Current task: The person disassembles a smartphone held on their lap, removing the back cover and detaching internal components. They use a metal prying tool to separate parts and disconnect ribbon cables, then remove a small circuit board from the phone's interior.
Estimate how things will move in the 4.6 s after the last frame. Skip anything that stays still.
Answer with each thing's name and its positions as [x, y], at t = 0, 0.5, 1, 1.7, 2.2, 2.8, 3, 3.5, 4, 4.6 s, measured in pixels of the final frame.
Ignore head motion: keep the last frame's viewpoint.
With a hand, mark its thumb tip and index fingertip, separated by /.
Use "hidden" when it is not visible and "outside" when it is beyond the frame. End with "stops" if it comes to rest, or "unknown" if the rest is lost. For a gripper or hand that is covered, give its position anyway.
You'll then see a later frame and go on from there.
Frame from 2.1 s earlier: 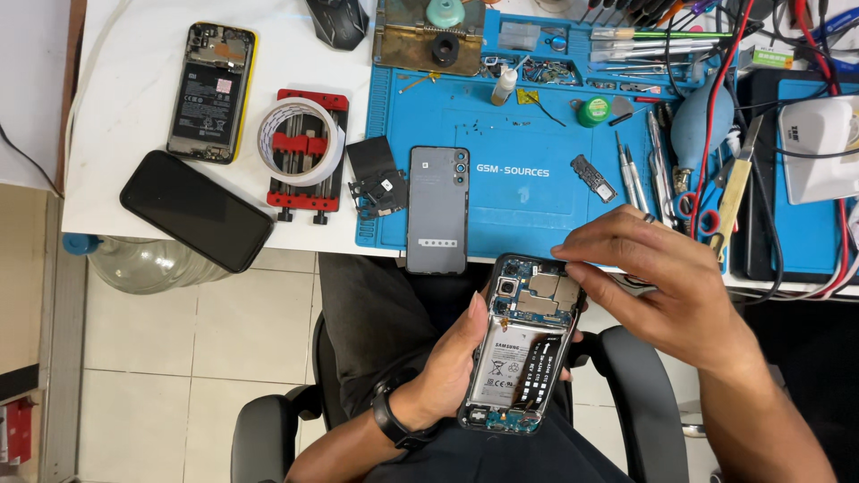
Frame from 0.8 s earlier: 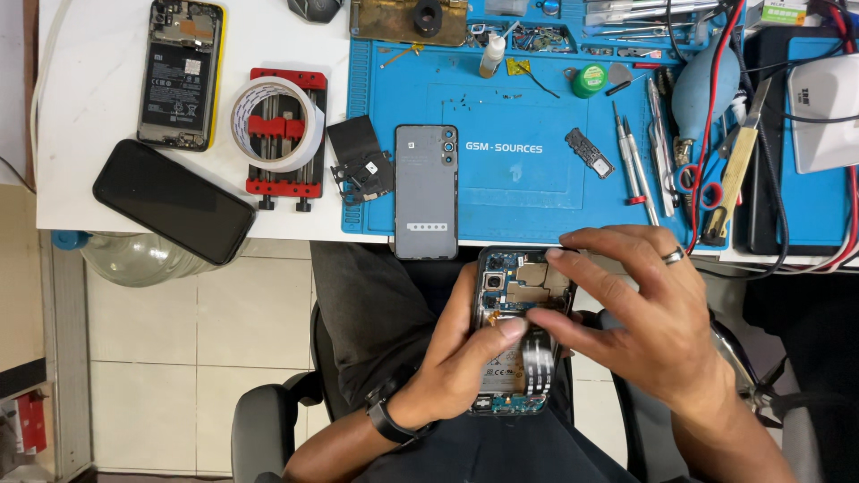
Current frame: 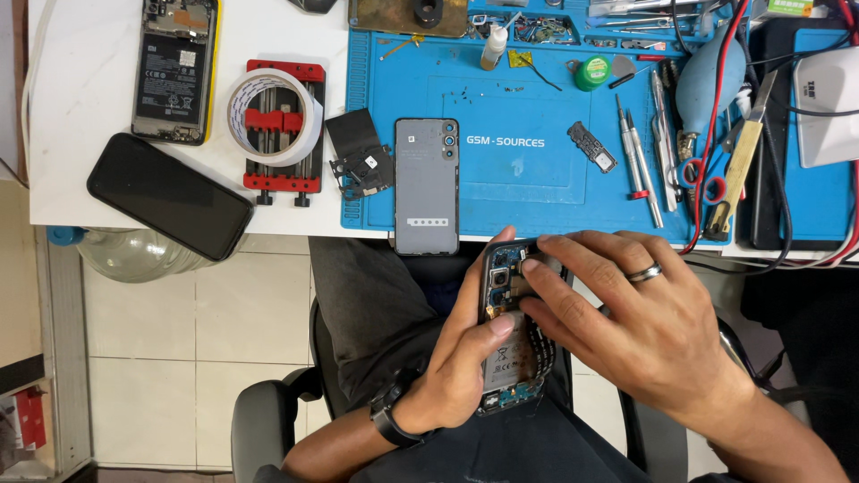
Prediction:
opened Samsung phone body with silver battery: [514, 327] [509, 327] [510, 324] [504, 328] [511, 332] [526, 382] [528, 383] [528, 364] [523, 359] [521, 362]
blue motherboard with metal shields: [519, 279] [513, 274] [512, 275] [509, 281] [515, 285] [535, 356] [537, 360] [541, 332] [542, 344] [535, 345]
left hand: [506, 325]/[510, 240] [498, 320]/[502, 235] [504, 315]/[496, 237] [488, 325]/[489, 237] [486, 330]/[494, 245] [494, 397]/[520, 311] [494, 398]/[526, 313] [503, 361]/[525, 278] [498, 346]/[517, 261] [493, 348]/[516, 261]
right hand: [525, 306]/[531, 272] [525, 302]/[532, 268] [517, 298]/[517, 267] [518, 330]/[545, 317] [522, 346]/[543, 335] [547, 401]/[576, 416] [541, 406]/[576, 420] [558, 390]/[578, 386] [574, 400]/[592, 403] [557, 317]/[561, 299]

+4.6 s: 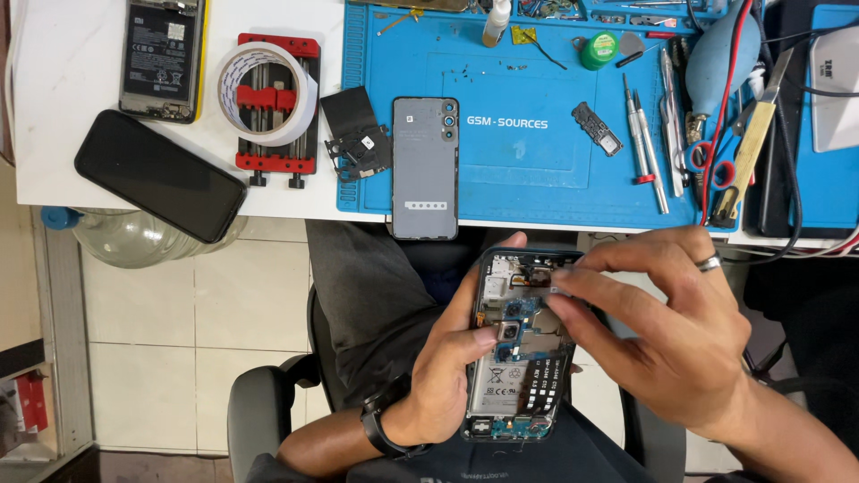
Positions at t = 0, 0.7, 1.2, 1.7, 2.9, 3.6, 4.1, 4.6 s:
blue motherboard with metal shields: [537, 330] [542, 335] [540, 332] [539, 331] [542, 334] [543, 337] [545, 342] [546, 347]
left hand: [493, 332]/[518, 244] [502, 328]/[532, 249] [498, 326]/[532, 255] [495, 323]/[527, 248] [498, 331]/[531, 250] [501, 329]/[532, 252] [500, 336]/[539, 256] [503, 341]/[541, 266]
right hand: [560, 302]/[565, 283] [542, 266]/[545, 261] [545, 296]/[536, 261] [545, 303]/[536, 271] [576, 282]/[582, 255] [580, 314]/[559, 281] [586, 289]/[595, 260] [558, 293]/[548, 254]

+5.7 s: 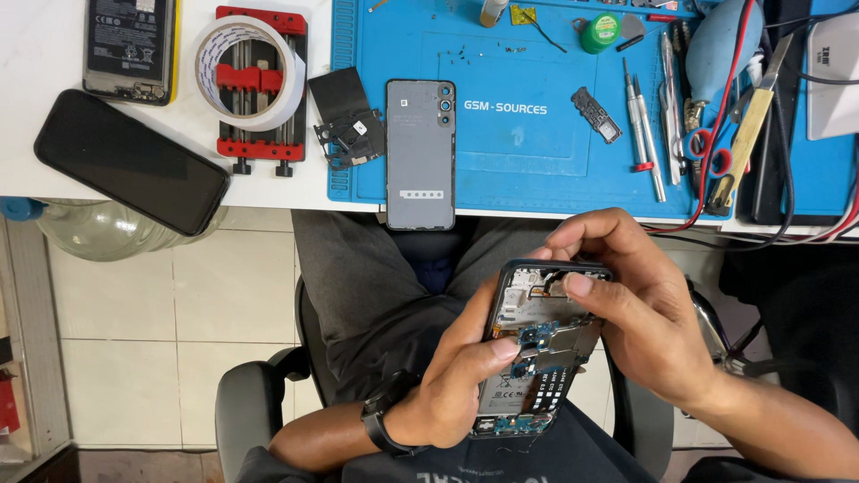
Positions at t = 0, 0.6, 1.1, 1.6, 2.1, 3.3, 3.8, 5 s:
left hand: [510, 342]/[545, 266] [509, 347]/[537, 262] [514, 345]/[547, 264] [516, 350]/[549, 267] [517, 354]/[549, 269] [520, 352]/[551, 275] stops
right hand: [576, 285]/[560, 253] [576, 294]/[572, 255] [599, 280]/[551, 282] [616, 283]/[598, 271] [623, 278]/[602, 273] [587, 305]/[571, 269] [585, 297]/[573, 277] [585, 293]/[572, 275]

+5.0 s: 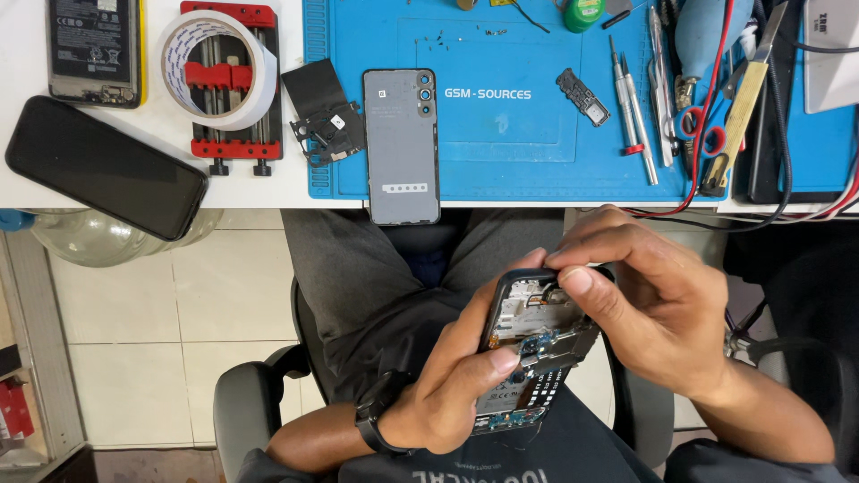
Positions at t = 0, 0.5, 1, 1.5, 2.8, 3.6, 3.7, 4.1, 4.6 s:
opened Samsung phone body with silver battery: [530, 356] [528, 353] [507, 331] [490, 310] [493, 301] [498, 311] [498, 310] [490, 295] [488, 296]
blue motherboard with metal shields: [553, 350] [549, 348] [525, 317] [507, 296] [509, 285] [514, 298] [514, 297] [507, 281] [508, 287]
left hand: [508, 352]/[535, 263] [502, 336]/[538, 257] [481, 315]/[506, 238] [458, 297]/[485, 231] [462, 294]/[490, 233] [464, 307]/[490, 229] [463, 304]/[490, 229] [458, 291]/[484, 231] [460, 289]/[482, 227]
right hand: [570, 284]/[557, 266] [566, 281]/[533, 279] [537, 151]/[536, 146] [508, 134]/[499, 130] [547, 169]/[540, 168] [578, 163]/[573, 163] [580, 162]/[575, 162] [587, 261]/[606, 215] [529, 313]/[553, 275]

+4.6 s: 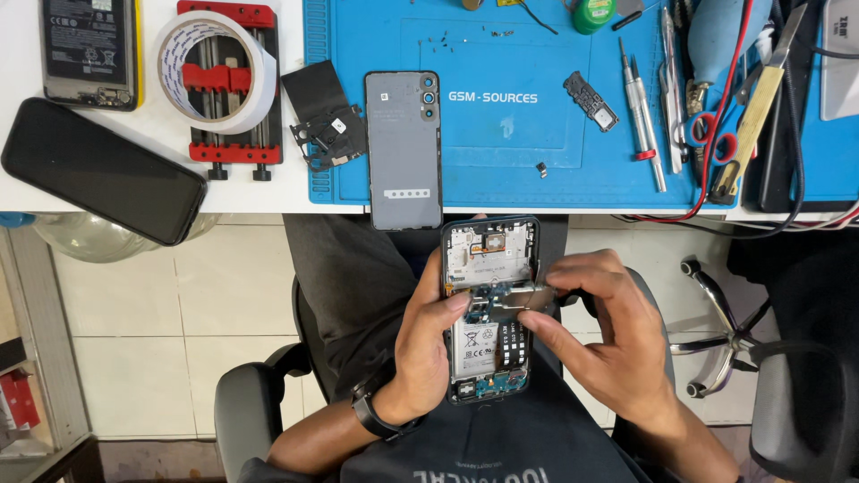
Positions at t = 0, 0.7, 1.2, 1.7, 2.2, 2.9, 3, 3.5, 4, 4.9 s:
opened Samsung phone body with silver battery: [490, 310] [479, 314] [484, 319] [498, 324] [532, 286] [494, 273] [486, 272] [420, 200] [422, 175] [429, 172]
blue motherboard with metal shields: [510, 301] [543, 323] [550, 330] [602, 259] [613, 204] [610, 174] [605, 170] [589, 164] [599, 161] [599, 161]
tiny front camera module: [541, 169] [541, 169] [541, 169] [541, 169] [541, 169] [541, 169] [541, 169] [541, 169] [573, 196] [634, 247]
left hand: [461, 303]/[484, 238] [435, 292]/[477, 252] [443, 299]/[480, 260] [460, 299]/[500, 266] [510, 259]/[527, 230] [505, 255]/[497, 216] [496, 254]/[485, 217] [429, 188]/[382, 131] [433, 168]/[386, 112] [570, 195]/[615, 128]
right hand: [531, 326]/[557, 288] [567, 339]/[569, 360] [575, 349]/[577, 368] [623, 281]/[643, 251] [640, 219]/[638, 196] [623, 193]/[640, 168] [617, 189]/[634, 162] [594, 195]/[609, 167] [546, 180]/[545, 152] [636, 258]/[634, 241]

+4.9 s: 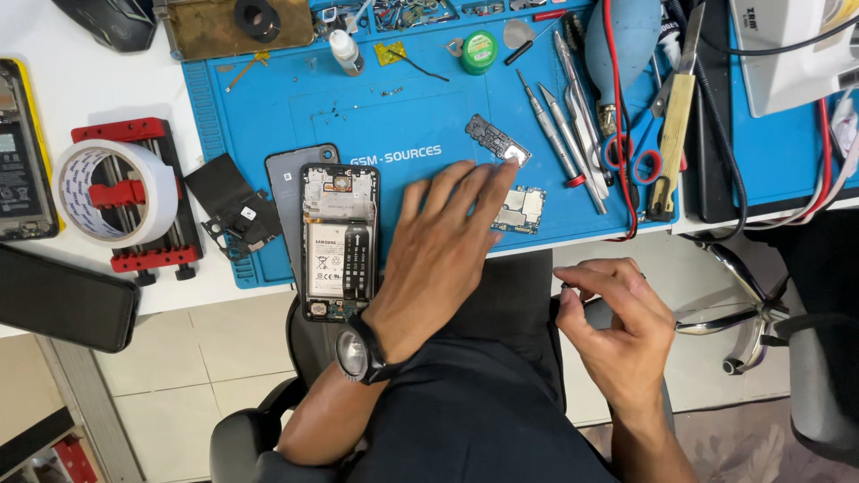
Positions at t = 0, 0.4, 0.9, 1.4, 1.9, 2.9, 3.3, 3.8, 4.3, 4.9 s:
blue motherboard with metal shields: [513, 208] [496, 228] [421, 303] [434, 318] [467, 331] [478, 352] [477, 360] [478, 374] [482, 395] [497, 445]
tiny front camera module: [565, 286] [574, 244] [493, 222] [495, 251] [498, 288] hidden hidden hidden [501, 377] hidden
left hand: [494, 238]/[512, 174] [491, 258]/[487, 185] [409, 333]/[346, 275] [424, 340]/[421, 321] [469, 351]/[471, 323] [480, 367]/[483, 348] [481, 371]/[482, 358] [480, 383]/[479, 373] [477, 407]/[479, 388] [485, 459]/[486, 438]
right hand: [571, 295]/[563, 280] [575, 251]/[572, 230] [508, 233]/[499, 203] [514, 237]/[475, 206] [502, 302]/[522, 273] [504, 365]/[537, 366] [509, 373]/[540, 395] [510, 388]/[549, 406] [509, 408]/[549, 412] [513, 441]/[524, 448]

